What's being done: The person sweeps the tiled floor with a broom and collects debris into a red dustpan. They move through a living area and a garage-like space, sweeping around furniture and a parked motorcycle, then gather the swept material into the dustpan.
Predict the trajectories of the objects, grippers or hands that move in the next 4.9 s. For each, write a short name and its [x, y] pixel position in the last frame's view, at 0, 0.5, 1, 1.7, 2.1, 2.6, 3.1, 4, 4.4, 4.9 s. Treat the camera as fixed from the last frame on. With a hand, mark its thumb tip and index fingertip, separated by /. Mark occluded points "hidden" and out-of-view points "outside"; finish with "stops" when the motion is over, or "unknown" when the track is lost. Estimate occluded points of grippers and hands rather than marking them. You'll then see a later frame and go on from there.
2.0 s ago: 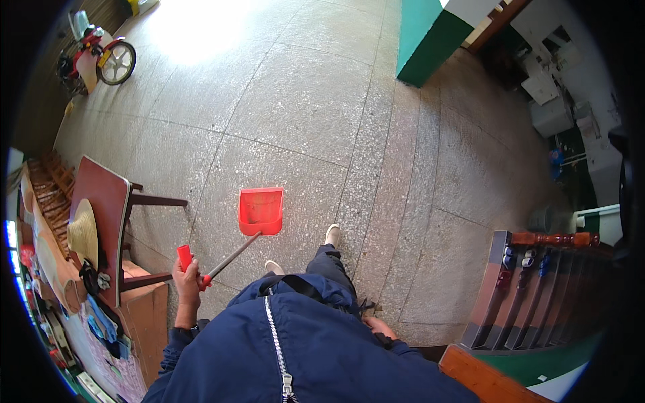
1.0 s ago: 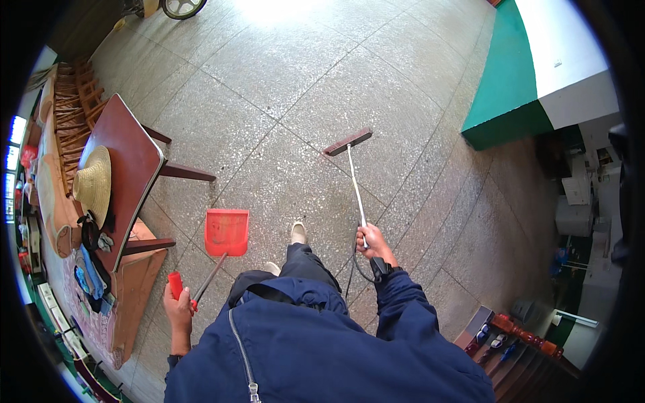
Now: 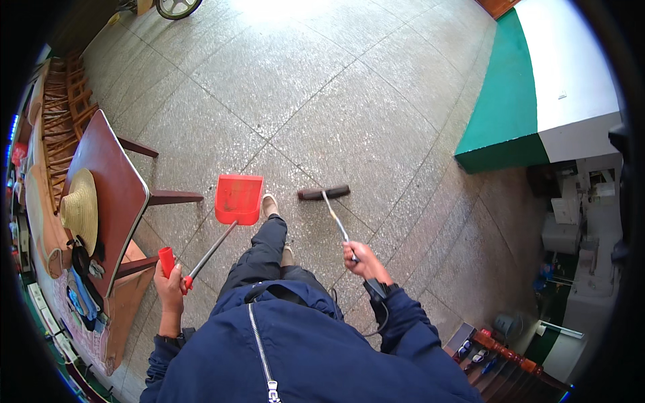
red long-handled dustpan: [239, 201] [224, 157] [237, 116] [254, 101] [259, 95] [261, 97] [232, 98] [237, 90] [212, 51] [190, 50]
broom with metal handle: [324, 193] [337, 121] [367, 193] [342, 59] [350, 94] [326, 43] [254, 151] [303, 45] [237, 98] [236, 94]
left hand: [177, 266]/[175, 260] [176, 191]/[174, 189] [184, 157]/[182, 154] [208, 142]/[202, 142] [214, 142]/[207, 143] [216, 163]/[210, 164] [196, 173]/[189, 174] [185, 154]/[180, 156] [157, 109]/[153, 111] [137, 98]/[136, 99]
right hand: [344, 243]/[350, 248] [362, 198]/[362, 201] [384, 222]/[387, 223] [373, 109]/[374, 110] [369, 122]/[374, 121] [356, 97]/[357, 98] [316, 145]/[321, 145] [330, 93]/[329, 93] [286, 107]/[290, 106] [291, 86]/[296, 83]

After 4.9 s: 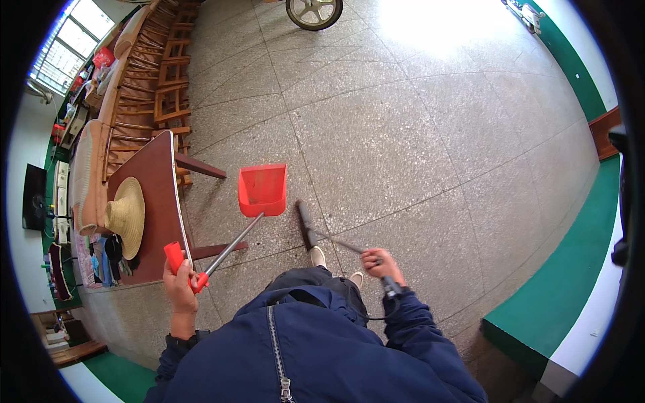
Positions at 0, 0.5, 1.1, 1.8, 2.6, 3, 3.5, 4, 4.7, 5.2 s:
red long-handled dustpan: [262, 192] [262, 194] [290, 168] [362, 151] [393, 131] [355, 128] [281, 89] [239, 92] [223, 80] [222, 45]
broom with metal handle: [307, 228] [370, 169] [366, 192] [470, 165] [457, 177] [472, 121] [316, 122] [273, 149] [290, 88] [252, 103]
left hand: [184, 262]/[184, 253] [186, 240]/[185, 233] [209, 219]/[206, 213] [293, 170]/[287, 166] [313, 150]/[308, 147] [287, 156]/[282, 152] [210, 138]/[208, 136] [173, 154]/[172, 150] [166, 132]/[166, 131] [168, 83]/[166, 85]
right hand: [365, 251]/[370, 252] [372, 235]/[375, 239] [408, 230]/[413, 233] [459, 248]/[462, 250] [461, 206]/[465, 209] [464, 171]/[465, 171] [372, 173]/[369, 175] [328, 160]/[330, 160] [347, 120]/[346, 119] [300, 102]/[300, 102]

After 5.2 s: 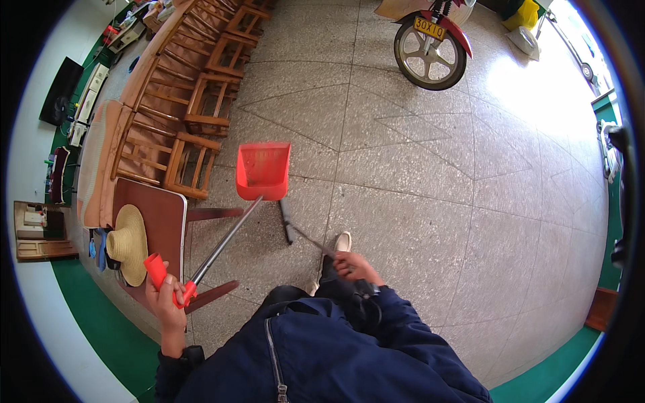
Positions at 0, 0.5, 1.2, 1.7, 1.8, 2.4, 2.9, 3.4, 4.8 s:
red long-handled dustpan: [262, 173] [260, 143] [221, 72] [234, 88] [242, 88] [320, 61] [327, 17] [306, 23] [426, 36]
broom with metal handle: [286, 221] [439, 208] [241, 139] [273, 132] [307, 124] [425, 108] [306, 76] [376, 82] [489, 117]
left hand: [167, 278]/[165, 262] [180, 209]/[180, 201] [142, 141]/[145, 134] [163, 119]/[165, 114] [172, 111]/[174, 108] [212, 64]/[214, 63] [233, 26]/[233, 25] [250, 21]/[250, 21] outside
right hand: [338, 257]/[339, 255] [452, 254]/[453, 258] [290, 181]/[289, 178] [315, 169]/[316, 171] [349, 175]/[349, 177] [421, 168]/[423, 167] [336, 117]/[339, 118] [408, 130]/[409, 131] [489, 152]/[490, 151]

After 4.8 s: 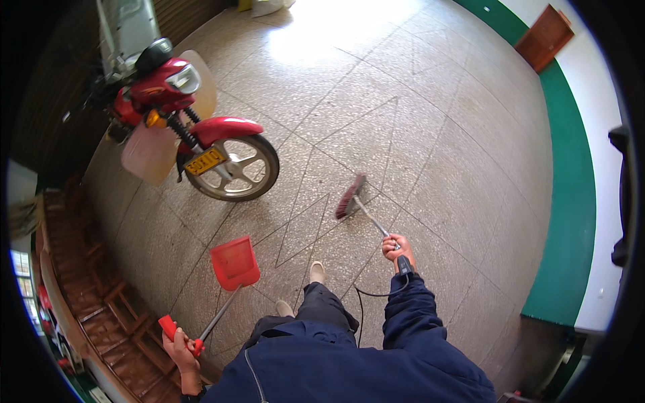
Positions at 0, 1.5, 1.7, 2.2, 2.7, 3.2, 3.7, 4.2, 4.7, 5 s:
red long-handled dustpan: [235, 265] [367, 243] [387, 236] [412, 212] [424, 182] [448, 192] [477, 219] [482, 228] [491, 226] [490, 224]
broom with metal handle: [352, 196] [450, 268] [437, 322] [434, 285] [483, 207] [457, 314] [467, 307] [505, 240] [489, 323] [474, 334]
left hand: [178, 330]/[175, 323] [306, 244]/[303, 240] [334, 235]/[331, 230] [367, 199]/[365, 197] [388, 167]/[386, 163] [425, 172]/[422, 166] [457, 191]/[456, 187] [467, 208]/[465, 205] [479, 210]/[476, 206] [478, 203]/[476, 199]
right hand: [388, 234]/[389, 238] [406, 339]/[405, 341] [394, 358]/[392, 361] [412, 307]/[414, 314] [459, 254]/[458, 260] [423, 338]/[422, 339] [446, 322]/[447, 325] [486, 277]/[486, 281] [463, 347]/[463, 349] [466, 342]/[465, 345]

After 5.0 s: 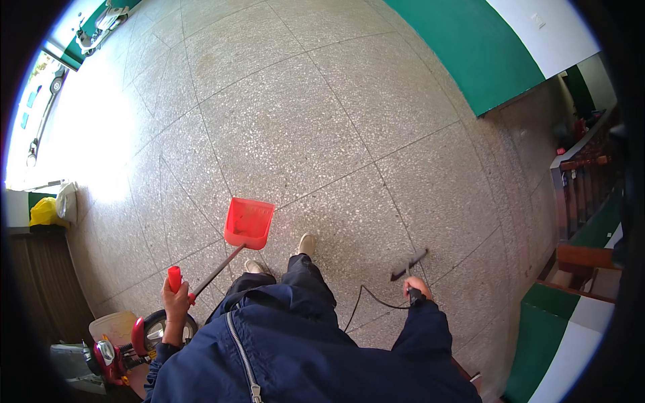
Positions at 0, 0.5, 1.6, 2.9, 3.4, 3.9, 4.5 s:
red long-handled dustpan: [248, 225] [236, 224] [225, 173] [208, 171] [206, 174] [199, 179] [190, 186]
broom with metal handle: [409, 265] [361, 176] [393, 194] [248, 118] [216, 162] [216, 134] [221, 147]
left hand: [184, 283]/[181, 280] [180, 282]/[177, 278] [191, 221]/[185, 216] [199, 188]/[196, 186] [197, 187]/[194, 186] [187, 207]/[182, 207] [180, 211]/[175, 212]
right hand: [405, 284]/[405, 289] [344, 239]/[345, 240] [390, 208]/[394, 212] [315, 151]/[316, 150] [296, 177]/[298, 178] [279, 164]/[281, 162] [306, 176]/[306, 173]

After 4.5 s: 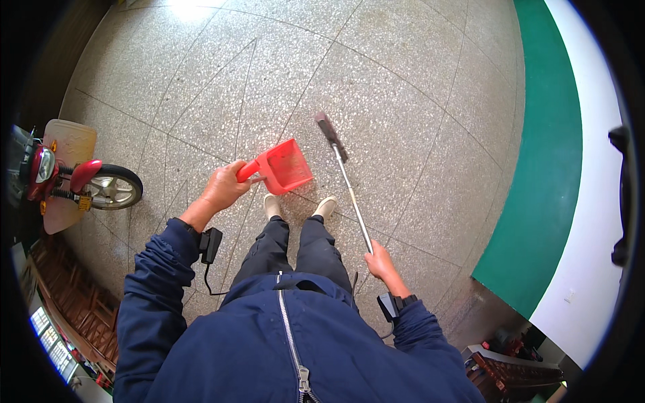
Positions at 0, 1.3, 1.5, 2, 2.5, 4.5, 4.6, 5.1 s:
red long-handled dustpan: [284, 168] [248, 175] [239, 173] [193, 178] [177, 186] [183, 123] [182, 122] [180, 106]
broom with metal handle: [333, 140] [330, 158] [359, 218] [291, 171] [309, 108] [355, 109] [348, 104] [257, 5]
left hand: [252, 181]/[245, 172] [205, 197]/[201, 189] [184, 208]/[181, 203] [155, 239]/[151, 238] [151, 229]/[148, 226] [158, 182]/[157, 182] [158, 183]/[156, 183] [147, 180]/[147, 182]
right hand: [367, 252]/[368, 245] [349, 281]/[349, 283] [355, 297]/[355, 301] [308, 220]/[316, 223] [341, 201]/[346, 208] [364, 122]/[372, 121] [359, 117]/[367, 116] [291, 30]/[297, 29]

